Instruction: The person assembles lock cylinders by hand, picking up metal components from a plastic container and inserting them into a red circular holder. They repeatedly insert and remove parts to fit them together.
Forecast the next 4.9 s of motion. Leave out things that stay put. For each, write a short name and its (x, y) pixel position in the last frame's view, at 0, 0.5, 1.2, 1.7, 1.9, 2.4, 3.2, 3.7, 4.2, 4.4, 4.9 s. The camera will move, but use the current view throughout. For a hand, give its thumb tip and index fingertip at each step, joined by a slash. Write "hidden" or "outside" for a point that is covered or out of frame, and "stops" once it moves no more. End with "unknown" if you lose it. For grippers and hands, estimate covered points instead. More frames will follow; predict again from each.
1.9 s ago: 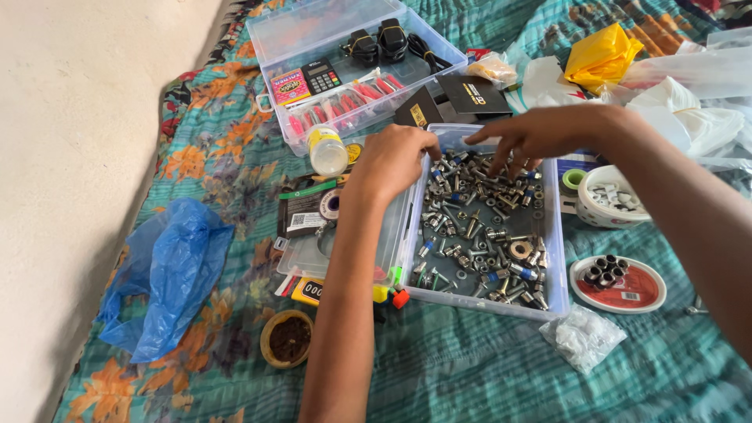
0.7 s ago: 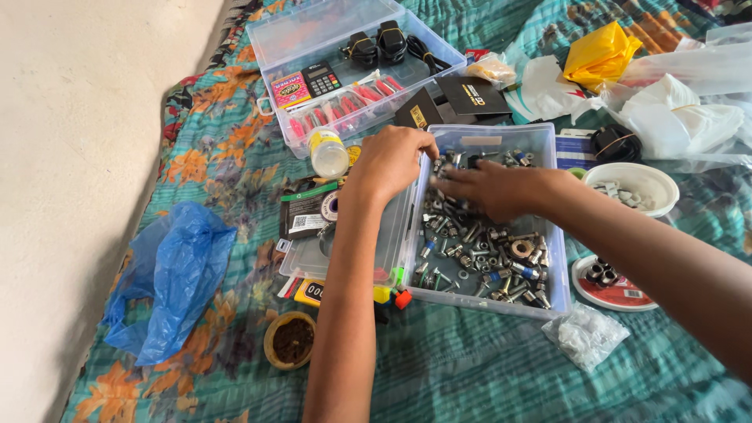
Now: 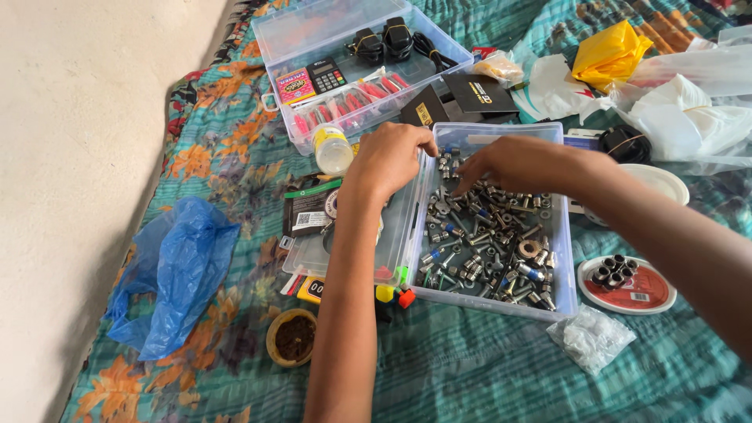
bundle of yellow rubber bands: hidden hidden outside outside outside outside (751, 301) (742, 308) (746, 312) outside outside
cluster of small metal cylinders: (615, 271) (615, 271) (615, 271) (615, 271) (615, 271) (615, 271) (615, 271) (615, 271) (615, 271) (615, 271) (602, 247)
left hand: (416, 150)/(434, 150) (425, 150)/(438, 150) outside outside outside outside outside outside (702, 207)/(683, 196) (654, 205)/(641, 195) (590, 214)/(596, 207)
right hand: (507, 175)/(452, 188) (513, 168)/(477, 161) outside outside outside outside outside outside (668, 308)/(665, 285) (736, 316)/(728, 313) (643, 237)/(624, 215)

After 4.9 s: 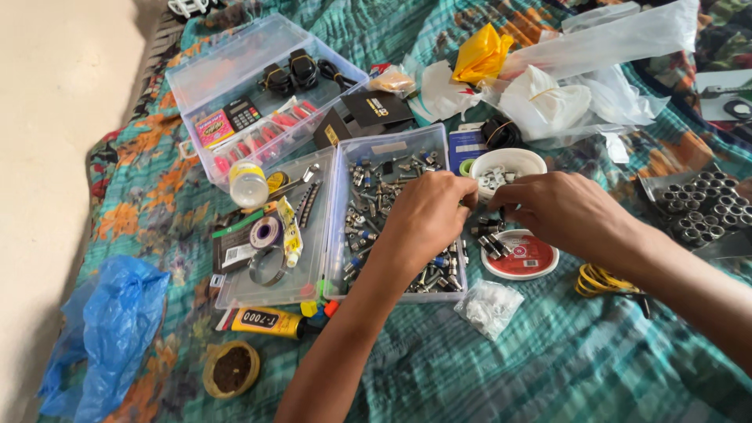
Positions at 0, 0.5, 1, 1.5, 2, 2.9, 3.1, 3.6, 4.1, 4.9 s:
cluster of small metal cylinders: (491, 235) (486, 240) (489, 248) (497, 251) (495, 245) (499, 257) (500, 256) (499, 253) (492, 238) (505, 245)
left hand: (465, 209)/(469, 202) (442, 219)/(446, 218) (459, 219)/(463, 222) (481, 224)/(484, 229) (494, 217)/(490, 201) (483, 231)/(487, 236) (482, 231)/(487, 234) (474, 227)/(479, 229) (471, 201)/(471, 207) (480, 216)/(484, 211)
right hand: (511, 221)/(496, 205) (515, 224)/(502, 214) (528, 244)/(521, 229) (522, 251)/(513, 236) (508, 221)/(511, 196) (527, 259)/(519, 232) (527, 277)/(500, 218) (499, 249)/(493, 229) (500, 254)/(494, 237) (517, 220)/(506, 214)

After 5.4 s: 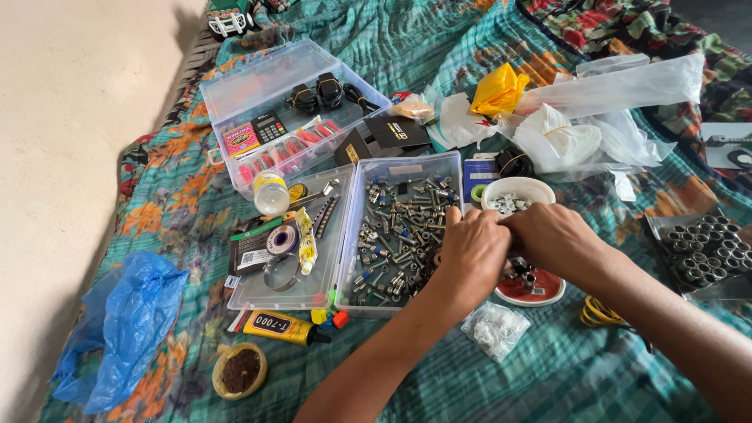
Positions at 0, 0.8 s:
right hand: (509, 245)/(514, 239) (524, 233)/(516, 215)

